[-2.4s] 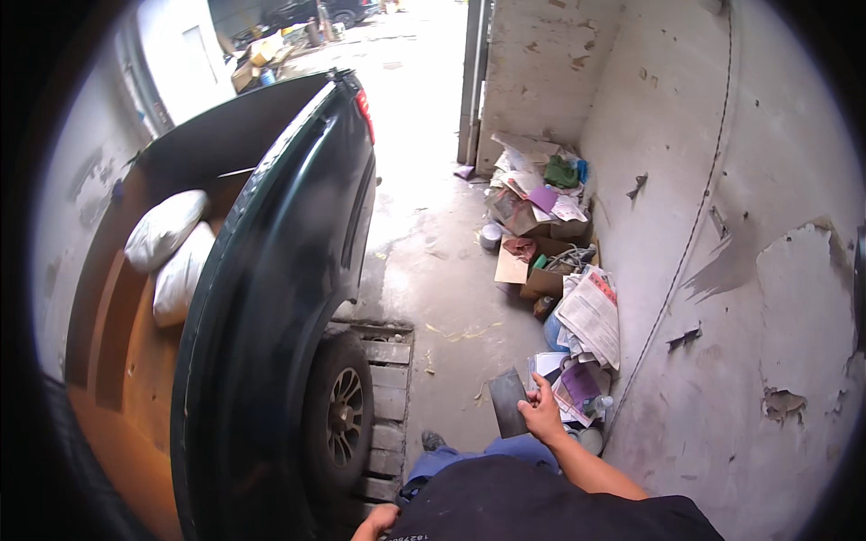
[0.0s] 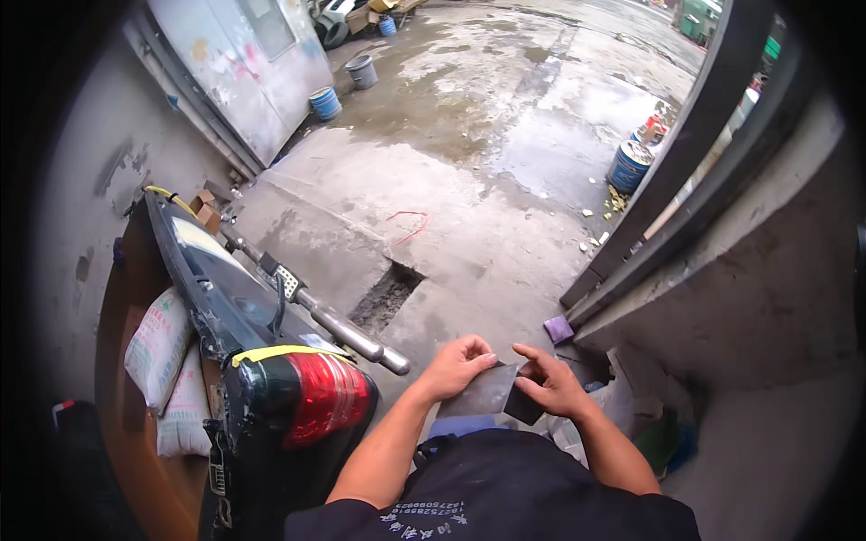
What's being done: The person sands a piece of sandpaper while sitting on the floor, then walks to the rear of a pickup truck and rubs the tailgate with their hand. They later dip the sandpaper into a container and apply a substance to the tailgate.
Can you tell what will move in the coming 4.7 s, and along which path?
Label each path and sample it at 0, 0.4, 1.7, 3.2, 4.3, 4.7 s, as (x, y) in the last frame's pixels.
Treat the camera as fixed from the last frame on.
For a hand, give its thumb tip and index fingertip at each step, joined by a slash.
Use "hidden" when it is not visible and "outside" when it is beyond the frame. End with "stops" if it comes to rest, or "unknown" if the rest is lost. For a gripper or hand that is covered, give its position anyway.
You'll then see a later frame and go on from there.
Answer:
dark grey sandpaper sheet: (524, 403) (514, 318) (433, 176) (391, 183) (433, 201) (445, 188)
dark grey sandpaper sheet: (480, 392) (469, 312) (426, 217) hidden hidden hidden
left hand: (493, 356)/(491, 359) (481, 277)/(480, 283) (412, 199)/(418, 205) (335, 366)/(314, 354) (351, 373)/(330, 359) (328, 359)/(308, 348)
right hand: (520, 383)/(518, 348) (510, 301)/(505, 267) (436, 163)/(428, 155) (395, 174)/(382, 166) (440, 192)/(436, 179) (452, 179)/(448, 168)

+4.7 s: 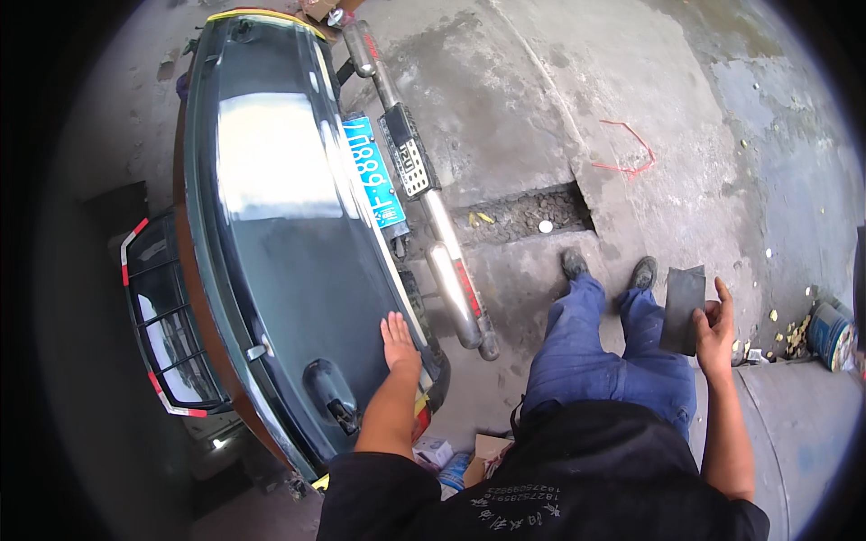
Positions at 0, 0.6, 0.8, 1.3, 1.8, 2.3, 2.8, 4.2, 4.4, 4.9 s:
dark grey sandpaper sheet: (683, 310) (640, 286) (641, 285) (642, 280) (649, 288) (635, 278) (621, 259) (563, 197) stops
left hand: (419, 350)/(404, 320) (409, 322)/(399, 289) (409, 322)/(398, 286) (426, 369)/(416, 336) (423, 335)/(414, 304) (410, 306)/(406, 279) (404, 281)/(398, 258) (350, 163)/(334, 139) (370, 216)/(353, 190) (344, 142)/(331, 122)
right hand: (699, 314)/(718, 279) (657, 292)/(680, 263) (657, 291)/(681, 265) (658, 285)/(680, 258) (663, 292)/(685, 263) (651, 283)/(671, 249) (640, 266)/(660, 230) (578, 193)/(579, 169) stops

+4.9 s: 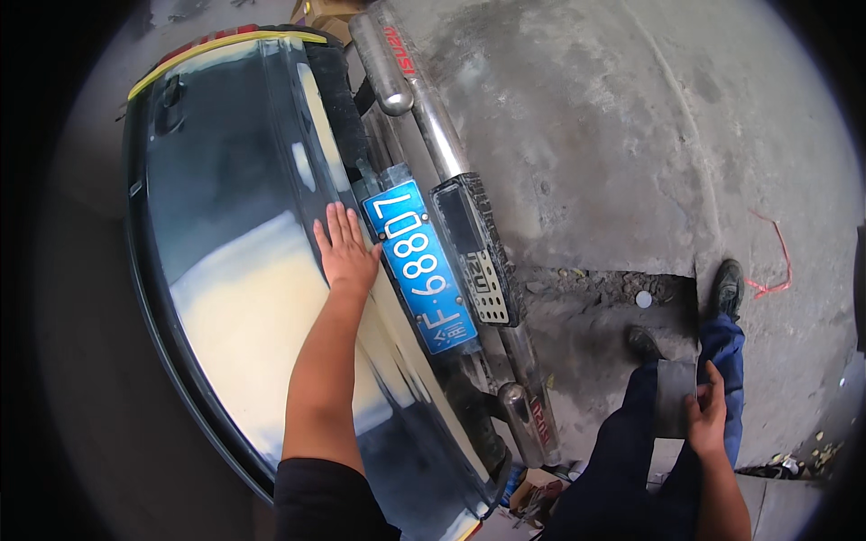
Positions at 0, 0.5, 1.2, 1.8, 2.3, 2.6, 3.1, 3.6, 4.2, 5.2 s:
dark grey sandpaper sheet: (674, 398) (680, 390) (683, 387) (679, 390) (678, 395) (673, 390) (670, 383) (673, 374) (692, 364) (685, 297)
left hand: (379, 247)/(353, 213) (429, 371)/(416, 330) (392, 344)/(360, 305) (411, 415)/(391, 376) (356, 330)/(319, 295) (380, 392)/(347, 356) (312, 426)/(266, 425) (246, 325)/(198, 326) (289, 269)/(255, 239) (362, 256)/(333, 217)
right hand: (691, 402)/(710, 362) (697, 395)/(715, 354) (701, 391)/(719, 351) (698, 393)/(714, 352) (697, 397)/(712, 357) (693, 391)/(707, 351) (689, 381)/(702, 342) (692, 374)/(704, 334) (714, 365)/(727, 321) (706, 301)/(721, 256)

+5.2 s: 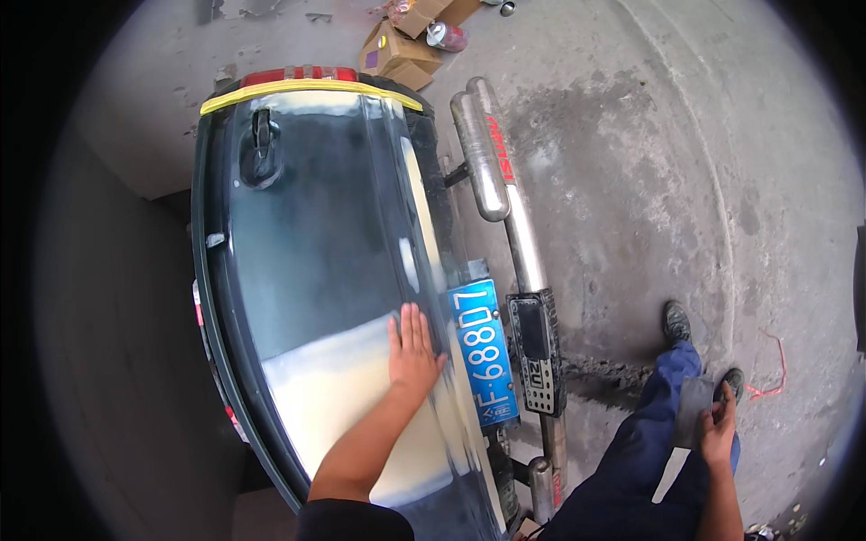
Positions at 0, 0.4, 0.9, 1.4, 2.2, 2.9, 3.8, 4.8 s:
dark grey sandpaper sheet: (693, 413) (695, 414) (694, 411) (679, 393) (676, 338) (674, 277) stops
left hand: (445, 351)/(422, 311) (451, 329)/(430, 289) (442, 241)/(419, 205) (436, 211)/(417, 176) (425, 181)/(413, 149) (420, 169)/(410, 141) (426, 186)/(414, 153) (414, 149)/(402, 120)
right hand: (707, 417)/(726, 384) (708, 418)/(728, 387) (707, 418)/(727, 385) (693, 401)/(714, 369) (694, 345)/(713, 311) (691, 288)/(708, 254) stops

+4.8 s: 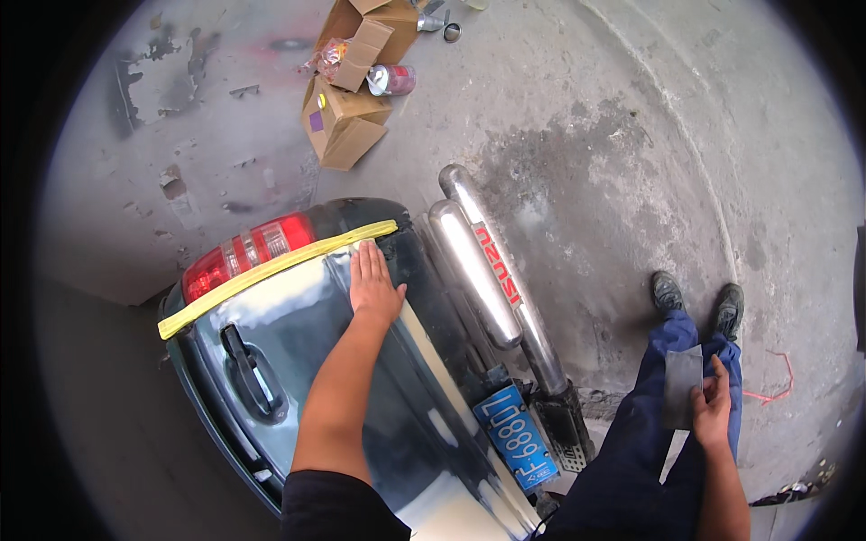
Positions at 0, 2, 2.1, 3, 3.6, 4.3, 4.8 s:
dark grey sandpaper sheet: (682, 387) (690, 373) (691, 374) (756, 370) (725, 426) outside outside
left hand: (403, 282)/(378, 248) (378, 358)/(332, 335) (385, 365)/(340, 340) (385, 471)/(340, 456) (553, 517)/(543, 499) outside outside
right hand: (698, 392)/(715, 357) (706, 375)/(720, 339) (707, 376)/(721, 339) (771, 372)/(783, 323) (746, 427)/(750, 376) outside outside/(610, 528)

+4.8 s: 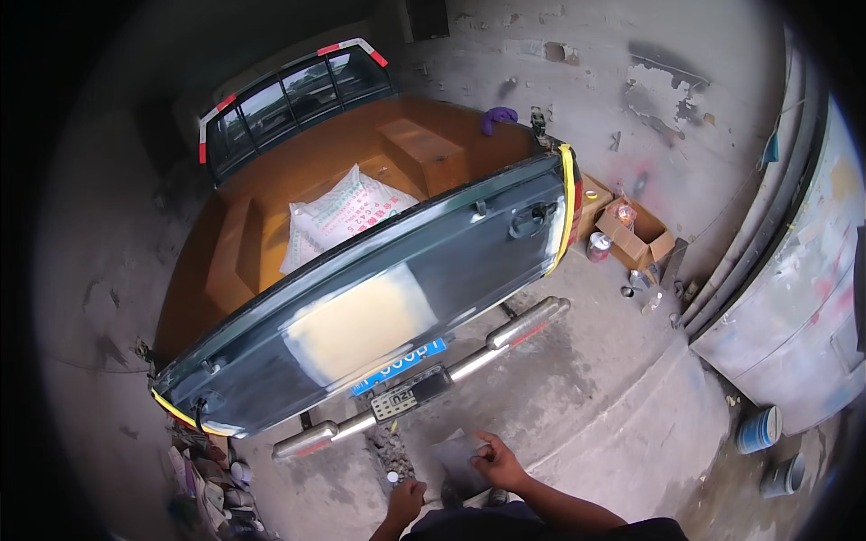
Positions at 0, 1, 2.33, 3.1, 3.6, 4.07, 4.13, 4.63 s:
dark grey sandpaper sheet: (461, 464) (579, 391) (549, 372) (556, 380) (570, 341) stops
left hand: (423, 484)/(420, 488) (490, 249)/(489, 270) (482, 471)/(481, 476) (469, 291)/(460, 300) (480, 242)/(467, 263) stops
right hand: (472, 461)/(479, 435) (590, 390)/(606, 377) (557, 366)/(553, 346) (564, 375)/(563, 354) (578, 336)/(576, 321) stops

